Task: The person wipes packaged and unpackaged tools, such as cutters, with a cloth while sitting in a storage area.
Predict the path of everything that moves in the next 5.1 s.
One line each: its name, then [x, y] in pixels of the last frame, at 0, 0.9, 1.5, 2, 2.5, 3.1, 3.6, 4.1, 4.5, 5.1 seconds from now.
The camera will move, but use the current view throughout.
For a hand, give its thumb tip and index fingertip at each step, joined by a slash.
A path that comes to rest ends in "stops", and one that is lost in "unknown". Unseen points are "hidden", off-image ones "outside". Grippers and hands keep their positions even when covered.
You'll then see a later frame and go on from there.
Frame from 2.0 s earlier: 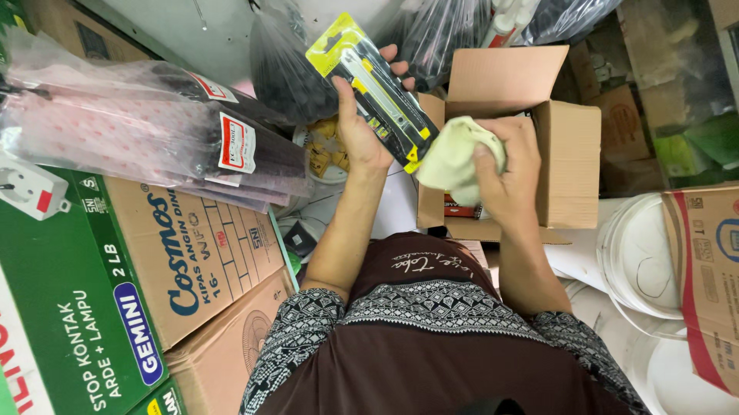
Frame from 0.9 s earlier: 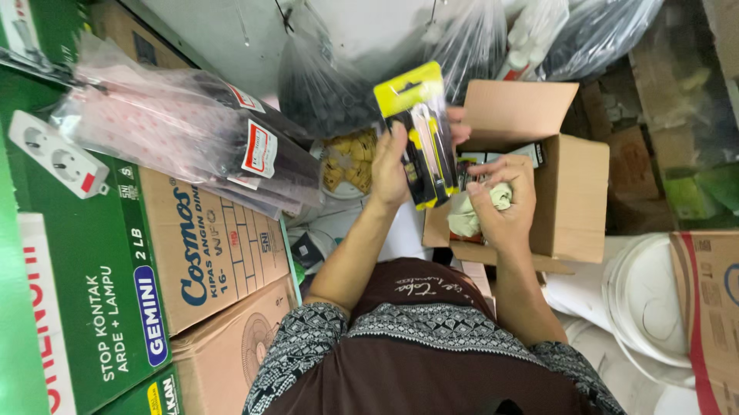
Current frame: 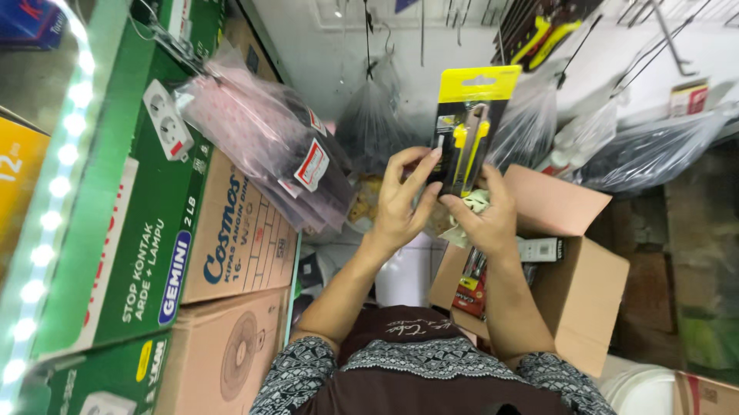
yellow cutter in blister pack: [470, 131] [458, 100] outside outside outside outside outside outside outside hidden
pale green cloth: [466, 216] [451, 181] [445, 108] [442, 107] [446, 99] [450, 69] [442, 45] [446, 70] [454, 166] [498, 216]
left hand: [436, 186]/[435, 153] [432, 156]/[433, 118] [416, 69]/[409, 10] [417, 59]/[410, 2] [422, 48]/outside [424, 38]/outside [430, 20]/outside [418, 57]/[408, 8] [435, 167]/[435, 135] [490, 208]/[502, 204]
right hand: [444, 200]/[466, 165] [435, 170]/[484, 118] [427, 85]/[482, 3] [426, 72]/outside [429, 64]/outside [437, 25]/outside outside [445, 24]/outside [465, 141]/[462, 141] [486, 222]/[508, 203]

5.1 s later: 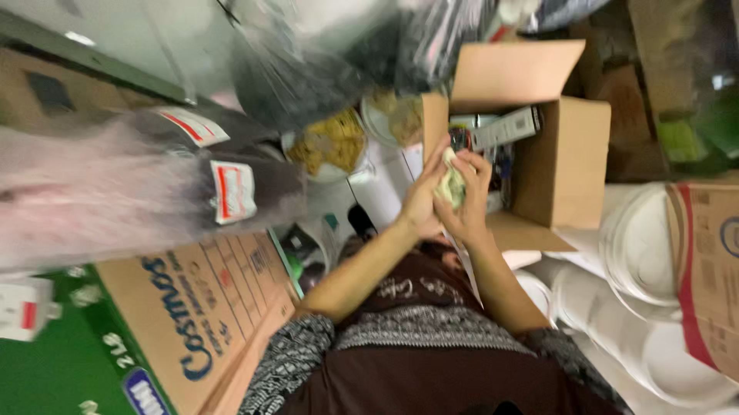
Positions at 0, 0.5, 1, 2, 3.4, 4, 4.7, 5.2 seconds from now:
pale green cloth: [451, 182] [596, 165] [549, 152] hidden [563, 133] [468, 153] [473, 184] [411, 188]
red cutter in blister pack: hidden hidden hidden [475, 141] [490, 154] [445, 165] [413, 162] [387, 141]
left hand: [439, 162]/[451, 142] [473, 147]/[476, 133] [479, 137]/[481, 129] [461, 144]/[467, 150] [489, 150]/[500, 140] [445, 197]/[440, 149] [381, 149]/[440, 145] [360, 142]/[417, 124]
right hand: [440, 192]/[457, 163] [610, 141]/[605, 152] [543, 141]/[544, 127] [464, 159]/[462, 158] [553, 147]/[566, 129] [483, 112]/[470, 120] [489, 150]/[481, 140] [421, 198]/[422, 172]

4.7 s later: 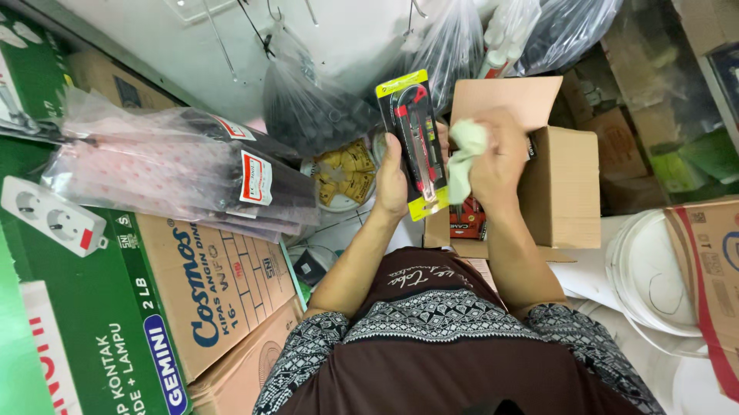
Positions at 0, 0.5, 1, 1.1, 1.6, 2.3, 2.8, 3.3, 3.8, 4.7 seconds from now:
pale green cloth: [464, 156] [411, 162] [407, 127] [406, 152] [418, 142] [459, 102] [439, 150] [461, 185] [439, 153] [526, 185]
red cutter in blister pack: [413, 144] [392, 126] [388, 136] [382, 137] [418, 172] [433, 144] [392, 129] [369, 132] [405, 133] [424, 162]
white cutter package with black end: [511, 154] [511, 154] [511, 154] [511, 154] [511, 154] [511, 154] [511, 154] [511, 154] [511, 154] [496, 159]
left hand: [386, 133]/[436, 130] [368, 126]/[416, 113] [356, 123]/[386, 111] [350, 122]/[388, 109] [381, 115]/[437, 124] [440, 161]/[441, 173] [384, 136]/[409, 98] [351, 130]/[371, 88] [408, 156]/[411, 124] [408, 144]/[447, 130]
right hand: [474, 122]/[469, 118] [420, 172]/[420, 146] [424, 143]/[410, 126] [423, 167]/[409, 151] [424, 167]/[422, 138] [461, 91]/[457, 99] [433, 128]/[438, 125] [481, 143]/[473, 146] [419, 123]/[426, 112] [504, 165]/[514, 151]

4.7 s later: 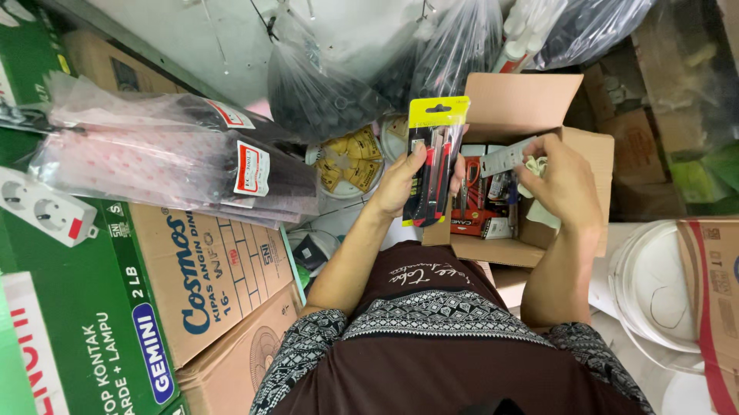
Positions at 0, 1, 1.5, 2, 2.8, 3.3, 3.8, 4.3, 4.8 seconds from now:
pale green cloth: [539, 190] [426, 138] [429, 131] [470, 135] [427, 146] [444, 172] [470, 192] [462, 163] [412, 113]
red cutter in blister pack: [434, 161] [422, 194] [424, 167] [425, 154] [413, 147] [415, 153] [388, 149] [426, 98] outside
white cutter package with black end: [510, 157] [527, 152] stops
left hand: [419, 142]/[460, 129] [411, 156]/[452, 193] [407, 147]/[436, 168] [409, 153]/[436, 153] [399, 145]/[423, 149] [402, 145]/[413, 128] [356, 146]/[408, 117] [410, 150]/[393, 112] [371, 103]/[318, 46]
right hand: [518, 167]/[530, 154] [435, 138]/[431, 124] [431, 138]/[434, 131] [473, 121]/[477, 111] [417, 164]/[411, 152] [444, 147]/[442, 144] [461, 165]/[459, 166] [436, 181]/[431, 147] [382, 101]/outside

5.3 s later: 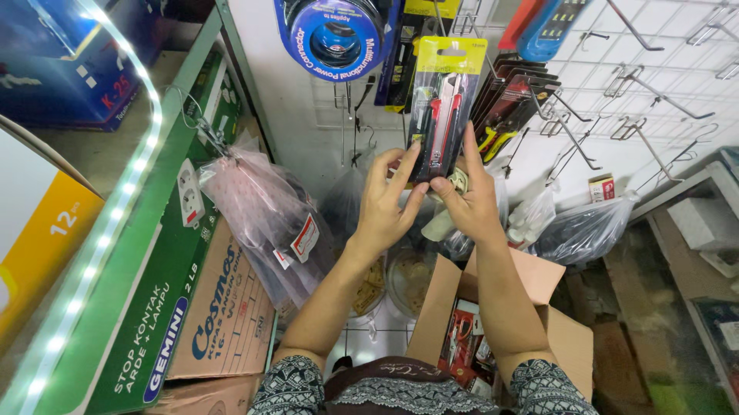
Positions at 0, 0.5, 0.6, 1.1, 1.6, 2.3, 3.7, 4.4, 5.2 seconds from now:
pale green cloth: [447, 207] [443, 201] [442, 201] [440, 185] [435, 159] [444, 228] [485, 359] hidden hidden
red cutter in blister pack: [441, 112] [436, 104] [435, 102] [430, 87] [422, 61] [407, 117] hidden hidden hidden
left hand: [425, 187]/[415, 144] [421, 180]/[411, 141] [420, 180]/[410, 141] [418, 163]/[406, 126] [412, 133]/[400, 93] [445, 238]/[442, 216] [472, 306]/[475, 308] [479, 335]/[488, 341] [493, 332]/[490, 337]
right hand: [432, 180]/[472, 124] [428, 172]/[464, 116] [428, 172]/[463, 115] [426, 153]/[459, 100] [417, 124]/[449, 73] [460, 260]/[453, 228] [477, 348]/[473, 333] [485, 354]/[483, 339] [498, 360]/[496, 354]

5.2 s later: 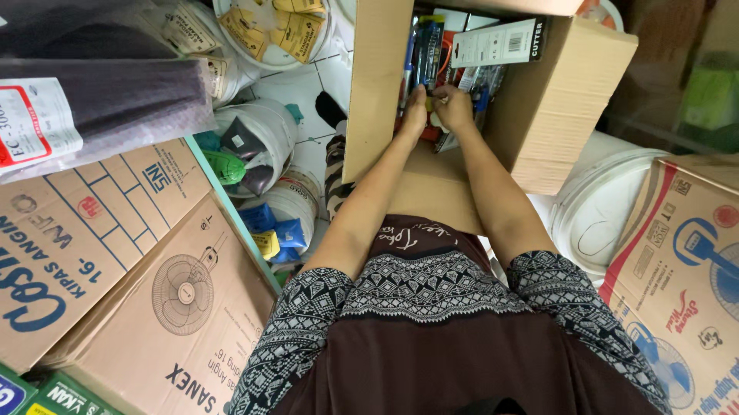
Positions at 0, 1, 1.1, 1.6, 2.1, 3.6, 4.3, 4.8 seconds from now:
pale green cloth: hidden [457, 115] [458, 126] [421, 108] [410, 142] [273, 274] [166, 284] [172, 249]
blue cutter in blister pack: [428, 55] [434, 58] [433, 60] [428, 97] [388, 93] [34, 189] [200, 135] [171, 172]
left hand: [423, 71]/[423, 69] [434, 91]/[426, 79] [426, 88]/[422, 70] [428, 122]/[412, 78] [390, 144]/[370, 93] outside/[54, 104] [139, 138]/[221, 94] [73, 160]/[178, 114]
right hand: [434, 97]/[434, 89] [450, 94]/[452, 92] [447, 104]/[448, 101] [417, 107]/[437, 58] [430, 136]/[442, 96] [273, 291]/[325, 261] [164, 265]/[114, 283] [204, 236]/[115, 250]

